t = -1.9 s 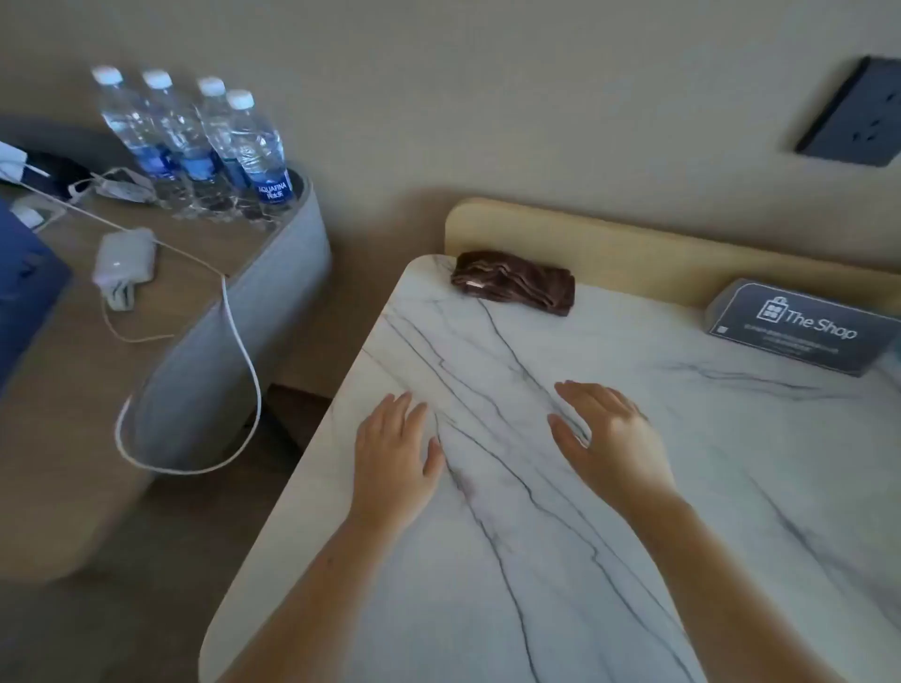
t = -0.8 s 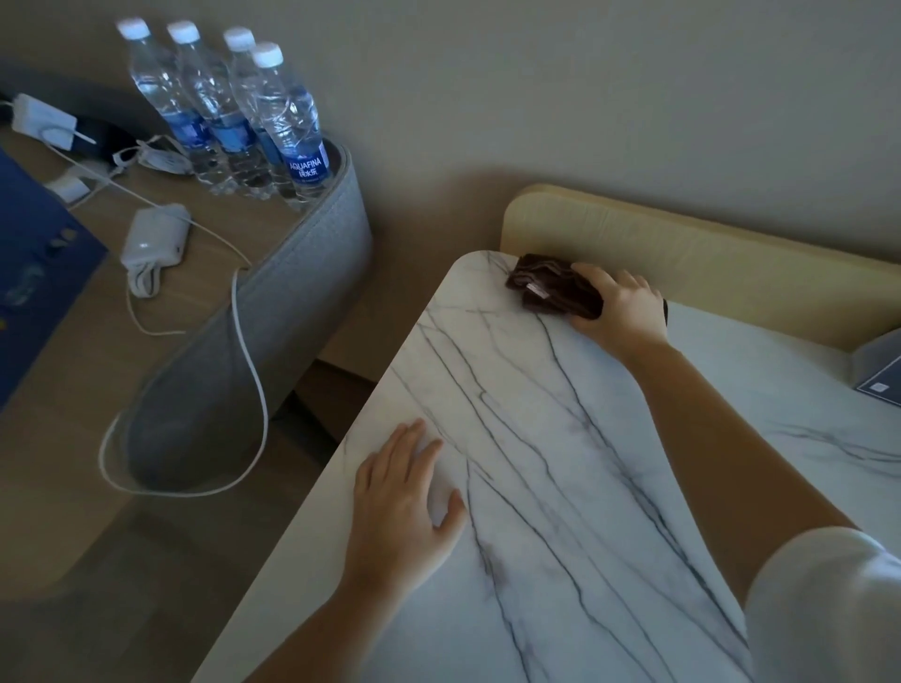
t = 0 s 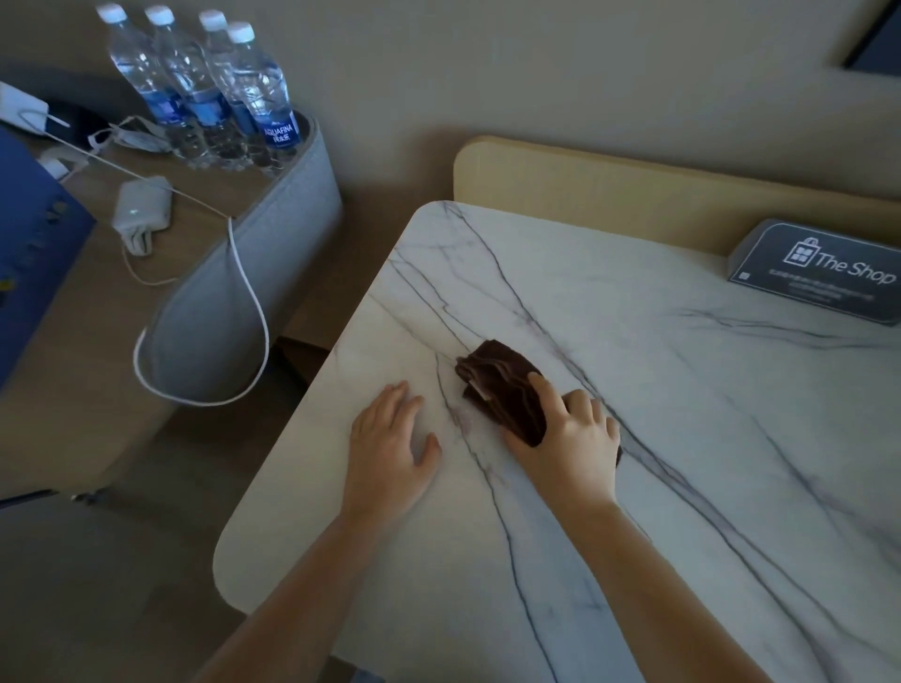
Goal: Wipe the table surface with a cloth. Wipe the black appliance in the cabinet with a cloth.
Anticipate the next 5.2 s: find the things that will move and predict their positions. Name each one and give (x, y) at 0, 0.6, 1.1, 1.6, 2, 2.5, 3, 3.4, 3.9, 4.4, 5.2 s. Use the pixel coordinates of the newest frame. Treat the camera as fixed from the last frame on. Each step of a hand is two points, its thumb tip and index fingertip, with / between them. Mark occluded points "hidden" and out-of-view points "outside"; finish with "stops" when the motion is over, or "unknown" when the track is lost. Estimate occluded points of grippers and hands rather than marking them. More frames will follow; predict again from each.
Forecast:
brown folded cloth: (521, 399) (518, 428) (515, 509) outside outside outside outside outside outside outside outside
left hand: (432, 436)/(420, 395) (427, 470)/(420, 430) (403, 549)/(403, 501) outside outside outside outside outside (569, 679)/(547, 636) (584, 650)/(552, 617) (572, 648)/(553, 620)
right hand: (507, 434)/(538, 381) (467, 406)/(477, 359) (468, 492)/(473, 425) outside/(478, 653) outside outside outside outside outside (623, 682)/outside outside

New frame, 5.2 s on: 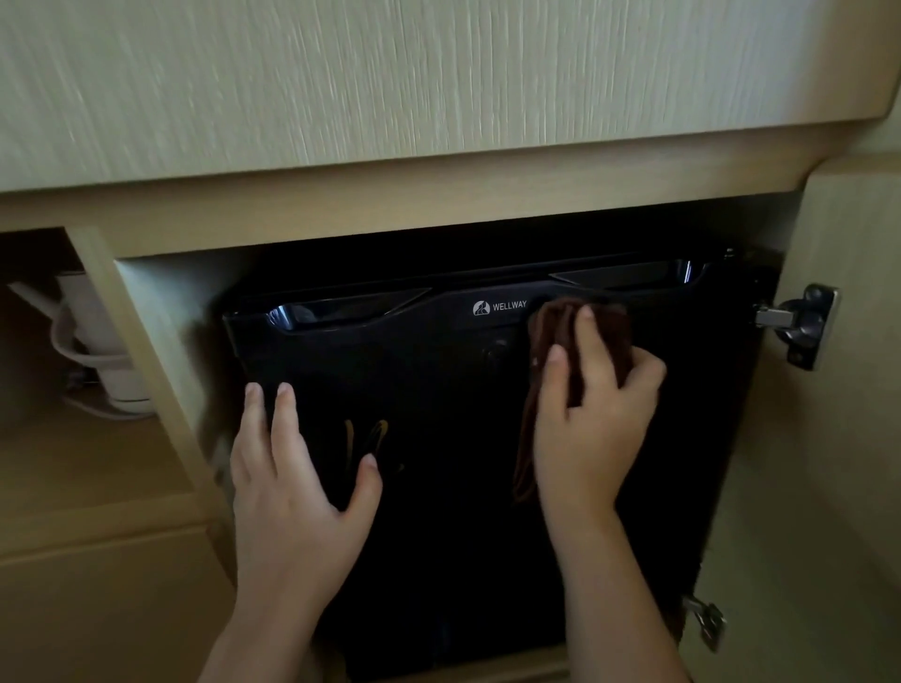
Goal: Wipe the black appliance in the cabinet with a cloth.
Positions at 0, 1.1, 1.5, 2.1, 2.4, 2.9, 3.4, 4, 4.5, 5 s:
brown folded cloth: (570, 369) (665, 368) (636, 375) (627, 384) (621, 401) (621, 410) (502, 415) (404, 422) (325, 436) (321, 411)
left hand: (370, 459)/(292, 380) (386, 481)/(280, 386) (381, 481)/(280, 388) (376, 480)/(279, 385) (374, 478)/(277, 390) (364, 488)/(266, 392) (339, 501)/(247, 392) (337, 503)/(234, 394) (233, 511)/(126, 410) (204, 527)/(139, 419)
right hand: (551, 349)/(581, 308) (662, 330)/(711, 298) (634, 337)/(666, 304) (611, 362)/(648, 318) (595, 389)/(628, 346) (622, 357)/(660, 320) (490, 382)/(518, 334) (389, 416)/(399, 357) (305, 434)/(305, 378) (295, 396)/(310, 343)

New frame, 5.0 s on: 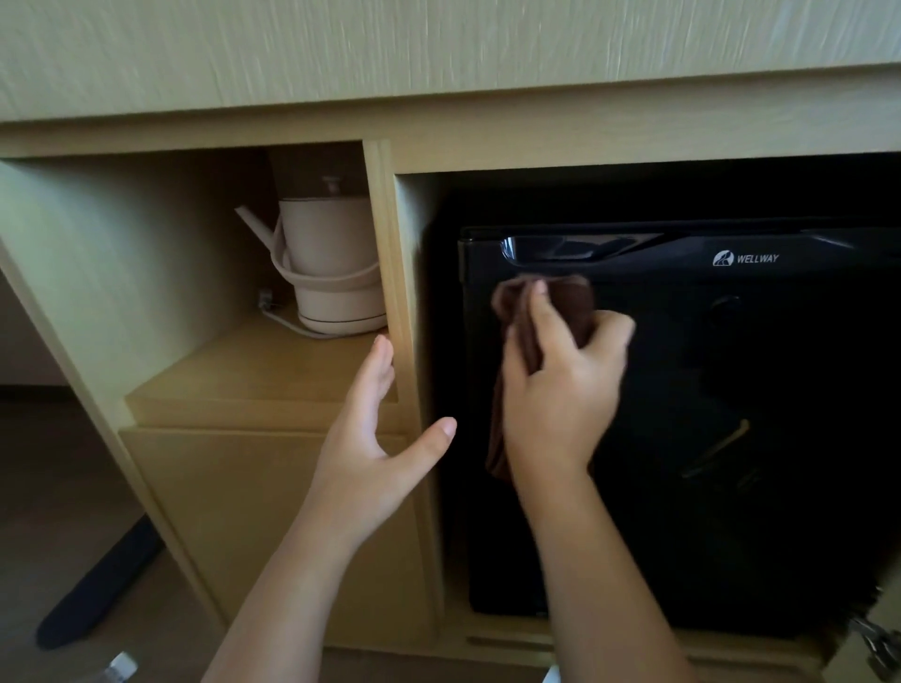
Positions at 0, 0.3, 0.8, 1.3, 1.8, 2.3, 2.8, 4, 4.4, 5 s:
brown folded cloth: (535, 345) (565, 353) (494, 410) (520, 411) (543, 373) (672, 339) (672, 350) (520, 351) (497, 418) (548, 435)
left hand: (456, 426)/(388, 326) (461, 430)/(386, 323) (456, 428)/(386, 326) (466, 441)/(387, 334) (462, 449)/(391, 340) (468, 445)/(393, 336) (471, 447)/(397, 334) (468, 445)/(389, 338) (463, 444)/(391, 338) (480, 446)/(397, 360)
right hand: (510, 327)/(534, 278) (546, 333)/(573, 286) (472, 423)/(473, 382) (501, 429)/(505, 381) (520, 385)/(530, 336) (650, 321)/(680, 277) (648, 326)/(679, 281) (502, 321)/(522, 275) (477, 436)/(480, 391) (528, 431)/(538, 386)

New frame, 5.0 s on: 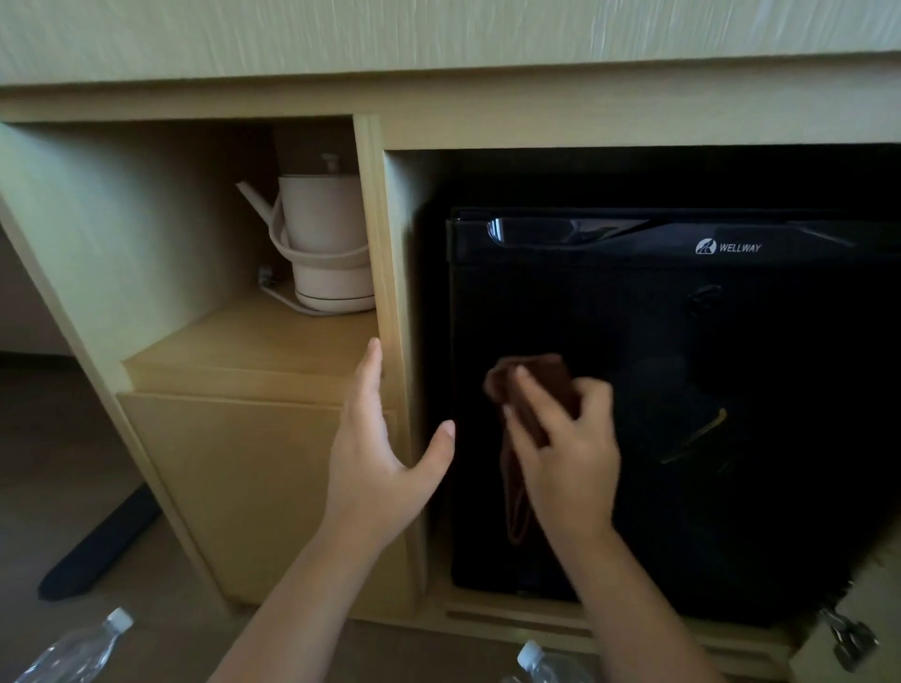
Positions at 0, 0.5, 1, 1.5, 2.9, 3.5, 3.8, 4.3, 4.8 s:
brown folded cloth: (528, 415) (535, 451) (552, 448) (626, 412) (599, 476) (670, 454) (666, 472) (804, 506) (820, 468)
left hand: (457, 420)/(383, 335) (522, 441)/(446, 360) (539, 435)/(455, 340) (567, 444)/(469, 335) (587, 480)/(474, 363) (589, 476)/(476, 364) (617, 453)/(531, 357) (695, 481)/(632, 382) (660, 476)/(612, 381)
right hand: (509, 411)/(521, 367) (516, 457)/(524, 410) (526, 446)/(538, 401) (611, 394)/(641, 355) (576, 471)/(594, 431) (650, 444)/(681, 408) (648, 445)/(675, 407) (842, 465)/(879, 456) (898, 410)/outside

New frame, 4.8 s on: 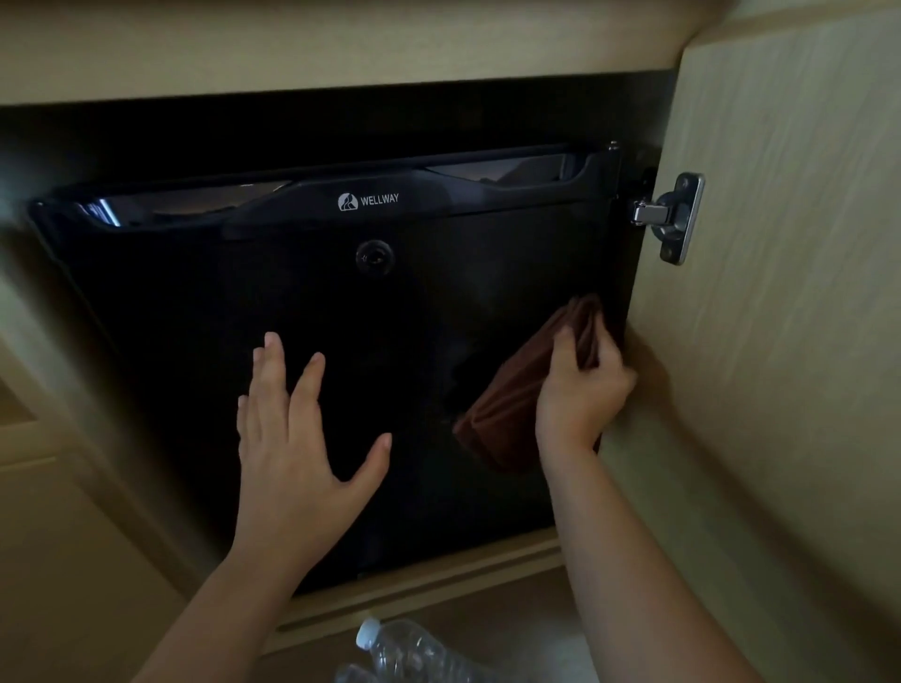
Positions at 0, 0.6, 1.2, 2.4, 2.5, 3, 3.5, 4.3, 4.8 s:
brown folded cloth: (529, 387) (517, 370) (381, 365) (324, 366) (287, 398) (500, 413) (532, 440) (521, 481) (531, 458)
left hand: (383, 438)/(318, 356) (351, 444)/(283, 360) (286, 462)/(149, 383) (240, 477)/(114, 383) (246, 479)/(125, 390) (305, 502)/(167, 427) (336, 488)/(194, 433) (374, 497)/(249, 444) (355, 502)/(230, 450)
right hand: (566, 324)/(596, 311) (539, 312)/(572, 290) (358, 364)/(365, 311) (304, 366)/(311, 315) (270, 405)/(268, 352) (491, 387)/(518, 358) (526, 410)/(554, 383) (543, 432)/(569, 420) (560, 404)/(586, 391)

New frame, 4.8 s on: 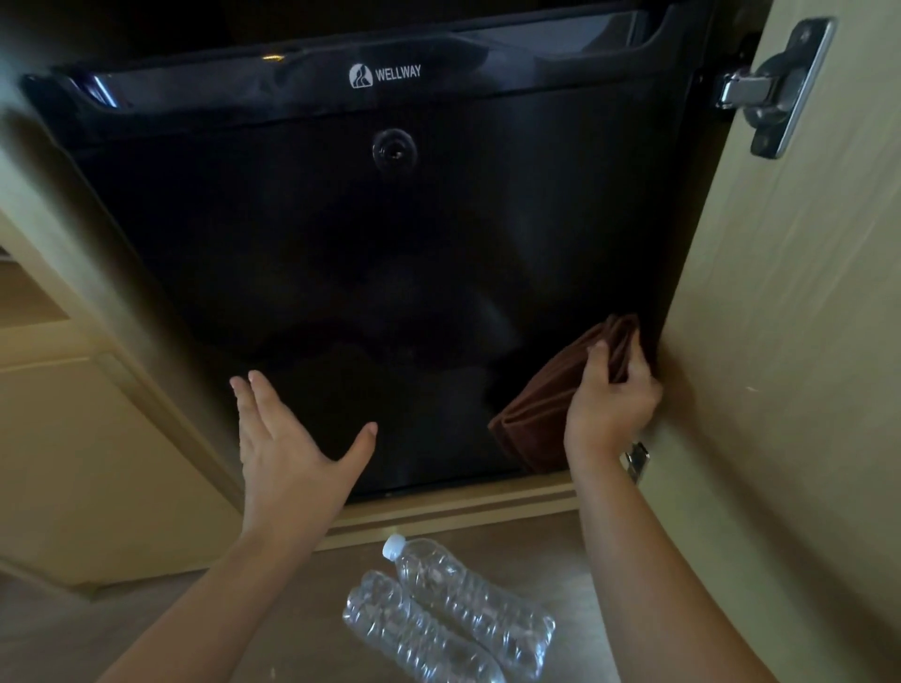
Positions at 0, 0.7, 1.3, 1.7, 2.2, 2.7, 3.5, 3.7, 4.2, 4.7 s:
brown folded cloth: (563, 394) (531, 447) (530, 452) (534, 482) (548, 443) (442, 381) (443, 377) (390, 394) (371, 385) (327, 379)
left hand: (375, 422)/(253, 363) (366, 412)/(244, 364) (375, 406)/(248, 354) (369, 417)/(243, 357) (357, 417)/(239, 360) (325, 418)/(214, 358) (295, 414)/(206, 341) (292, 415)/(206, 342) (280, 419)/(202, 343) (236, 419)/(182, 353)
right hand: (602, 338)/(633, 326) (556, 405)/(589, 397) (572, 415)/(596, 410) (576, 446)/(592, 445) (576, 396)/(608, 386) (424, 385)/(437, 343) (411, 361)/(461, 344) (370, 390)/(397, 356) (356, 367)/(397, 339) (304, 372)/(334, 333)

